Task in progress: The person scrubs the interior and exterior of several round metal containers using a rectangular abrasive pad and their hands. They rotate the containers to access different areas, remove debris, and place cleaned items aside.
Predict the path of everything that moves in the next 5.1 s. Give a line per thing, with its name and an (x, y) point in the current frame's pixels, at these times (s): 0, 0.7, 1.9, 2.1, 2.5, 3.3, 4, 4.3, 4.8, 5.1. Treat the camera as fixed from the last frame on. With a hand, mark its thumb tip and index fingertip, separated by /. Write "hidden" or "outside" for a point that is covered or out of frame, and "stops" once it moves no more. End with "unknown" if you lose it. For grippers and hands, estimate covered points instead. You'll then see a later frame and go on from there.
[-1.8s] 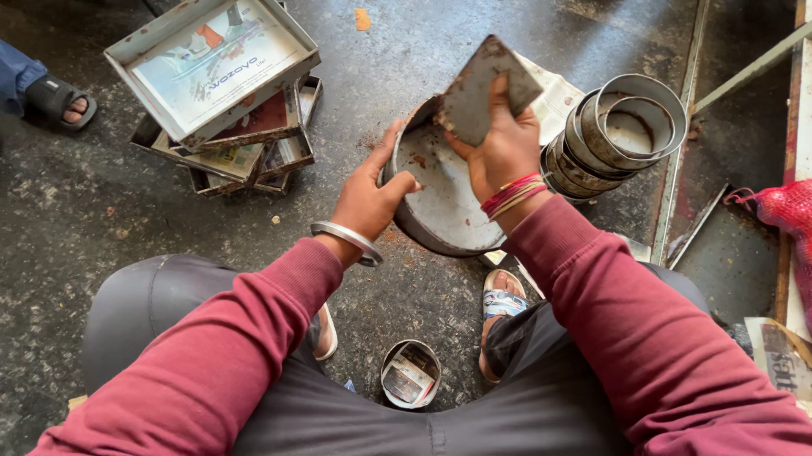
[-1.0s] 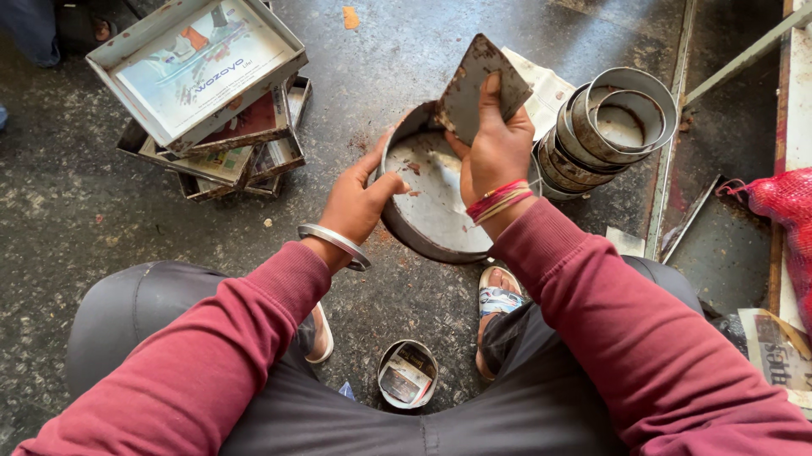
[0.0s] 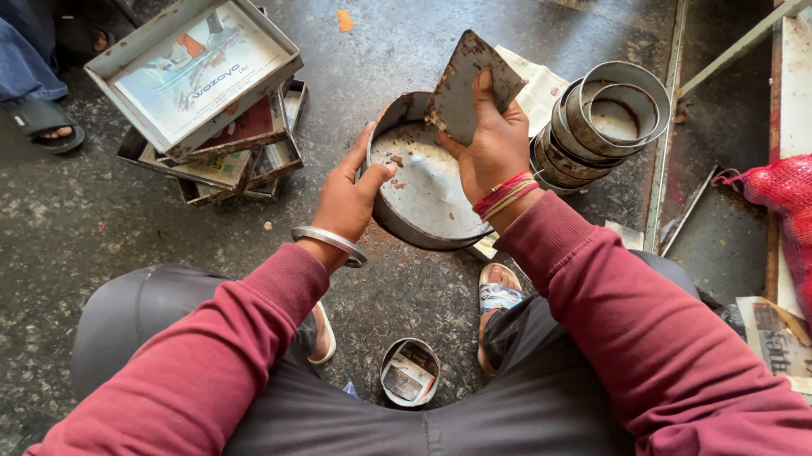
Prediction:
round metal cake pan: (434, 174) (445, 180) (442, 179) (443, 180) (444, 179) (445, 178) (353, 164) (347, 154) (363, 135) (364, 136)
rectangular metal scraper: (473, 86) (463, 86) (465, 75) (467, 78) (460, 79) (461, 82) (499, 104) (461, 150) (474, 128) (464, 144)
left hand: (390, 172)/(377, 125) (400, 188)/(382, 131) (402, 188)/(378, 132) (399, 186)/(378, 133) (403, 187)/(382, 132) (399, 189)/(383, 130) (314, 137)/(335, 93) (286, 107)/(330, 73) (328, 86)/(323, 62) (316, 86)/(330, 60)
right hand: (483, 76)/(468, 74) (478, 80)/(466, 72) (475, 68)/(457, 78) (481, 70)/(463, 75) (472, 73)/(455, 78) (466, 77)/(450, 78) (508, 102)/(479, 104) (465, 139)/(452, 143) (462, 118)/(468, 106) (435, 149)/(449, 123)

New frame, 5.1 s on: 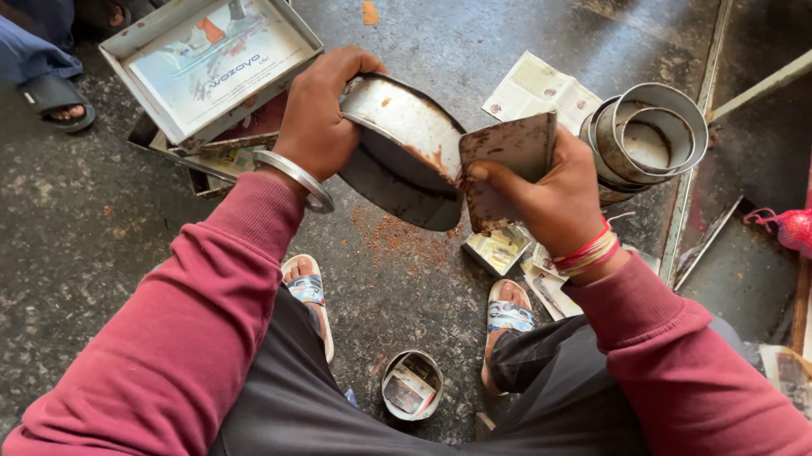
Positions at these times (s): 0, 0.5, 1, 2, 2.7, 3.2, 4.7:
round metal cake pan: (401, 152) (405, 151) (405, 150) (404, 175) (397, 156) (397, 145) (409, 150)
rectangular metal scraper: (507, 170) (543, 145) (562, 130) (553, 131) (498, 164) (543, 143) (523, 158)
left hand: (357, 97)/(375, 71) (369, 95)/(368, 68) (362, 100)/(372, 71) (360, 119)/(384, 94) (367, 109)/(374, 81) (371, 101)/(365, 75) (378, 97)/(377, 76)
right hand: (477, 173)/(493, 146) (513, 139)/(527, 118) (528, 124)/(550, 103) (521, 129)/(545, 103) (471, 174)/(486, 142) (504, 142)/(522, 117) (487, 160)/(507, 130)

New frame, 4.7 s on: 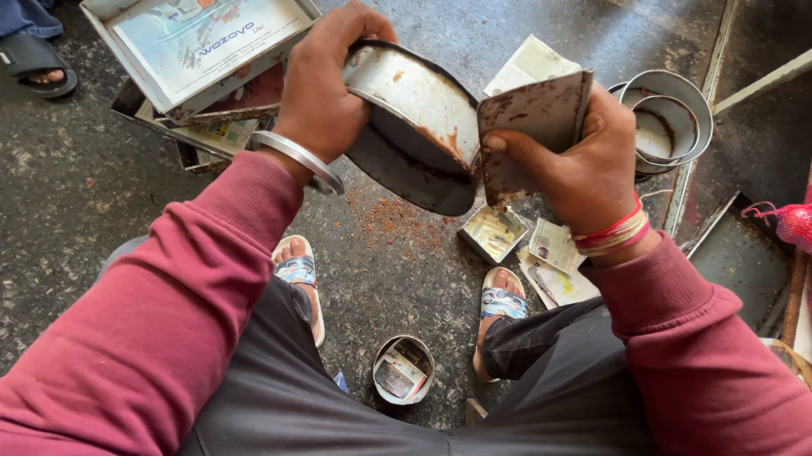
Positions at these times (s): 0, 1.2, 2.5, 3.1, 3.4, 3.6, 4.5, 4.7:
round metal cake pan: (410, 127) (420, 175) (405, 200) (383, 217) (377, 199) (388, 197) (381, 201) (364, 193)
rectangular metal scraper: (533, 137) (491, 162) (473, 165) (452, 193) (434, 232) (462, 203) (471, 191) (453, 215)
left hand: (378, 68)/(377, 44) (424, 132)/(428, 104) (419, 150)/(456, 82) (409, 152)/(420, 135) (390, 134)/(407, 115) (389, 126)/(417, 109) (406, 151)/(419, 125) (396, 136)/(405, 115)
right hand: (494, 138)/(516, 106) (467, 158)/(484, 131) (464, 164)/(483, 121) (443, 204)/(442, 185) (443, 243)/(440, 220) (458, 209)/(466, 187) (469, 187)/(462, 148) (459, 223)/(447, 192)

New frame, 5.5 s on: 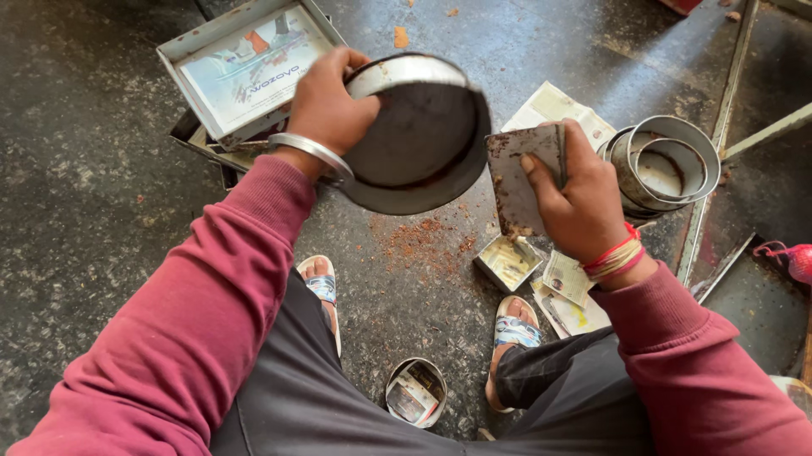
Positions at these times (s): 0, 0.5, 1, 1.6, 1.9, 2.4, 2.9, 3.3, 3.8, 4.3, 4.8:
round metal cake pan: (409, 134) (518, 132) (529, 140) (479, 138) (492, 127) (458, 183) (458, 191) (441, 202) (467, 182) (483, 171) (499, 153)
rectangular metal scraper: (527, 177) (535, 121) (539, 120) hidden hidden hidden hidden (452, 212) (477, 191) (471, 189) (497, 158)
left hand: (373, 96)/(364, 65) (494, 137)/(475, 75) (518, 118)/(510, 67) (462, 80)/(476, 55) (473, 60)/(479, 60) (468, 127)/(483, 103) (485, 142)/(496, 131) (471, 149)/(482, 138) (479, 133)/(481, 107) (495, 117)/(488, 89) (501, 122)/(497, 80)
right hand: (529, 159)/(546, 129) (551, 92)/(570, 93) (553, 78)/(553, 71) (453, 170)/(452, 141) (441, 125)/(470, 78) (398, 199)/(408, 191) (431, 246)/(417, 237) (472, 222)/(442, 212) (467, 181)/(460, 175) (465, 181)/(456, 176) (485, 152)/(481, 147)

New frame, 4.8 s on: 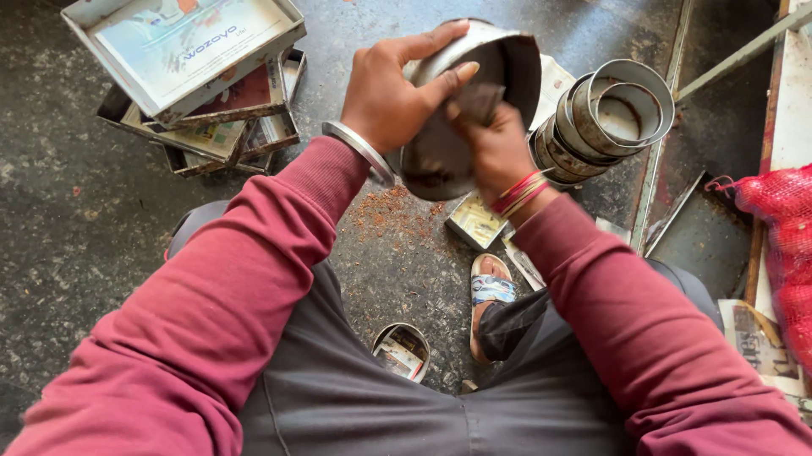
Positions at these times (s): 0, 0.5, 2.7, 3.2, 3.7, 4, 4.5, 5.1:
round metal cake pan: (467, 108) (452, 71) hidden hidden hidden (416, 96) (474, 123) (461, 129)
rectangular metal scraper: (464, 118) (480, 109) (388, 303) stops
left hand: (467, 73)/(459, 28) (432, 67)/outside unknown
right hand: (452, 109)/(447, 105) (477, 110)/(471, 108) (440, 227)/(450, 217) (451, 227)/(461, 219) (463, 206)/(476, 199) (642, 2)/(565, 65) (417, 192)/(446, 109) (449, 149)/(455, 106)

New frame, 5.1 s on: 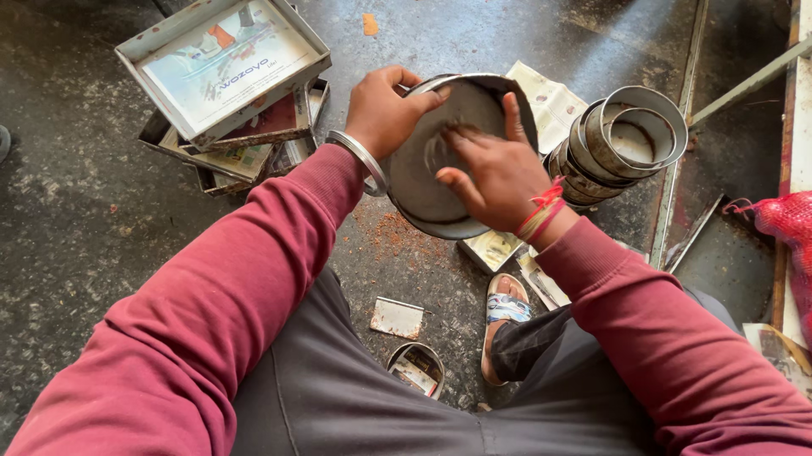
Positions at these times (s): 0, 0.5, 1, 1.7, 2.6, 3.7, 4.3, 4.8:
round metal cake pan: (457, 155) (449, 130) (442, 126) (454, 116) (434, 102) (464, 128) (464, 132) (442, 111)
small pale wiping wad: hidden (446, 184) (437, 182) (474, 89) (433, 120) (475, 63) (466, 66) (444, 49)
left hand: (440, 94)/(419, 94) (432, 77)/(396, 78) (430, 74)/(392, 69) (440, 63)/(401, 55) (401, 44)/(372, 57) (448, 80)/(413, 70) (432, 79)/(404, 72) (402, 60)/(372, 57)
right hand: (442, 173)/(449, 135) (441, 207)/(446, 185) (424, 219)/(428, 180) (458, 148)/(472, 94) (430, 173)/(432, 118) (459, 117)/(465, 73) (431, 138)/(448, 85) (414, 120)/(427, 63)

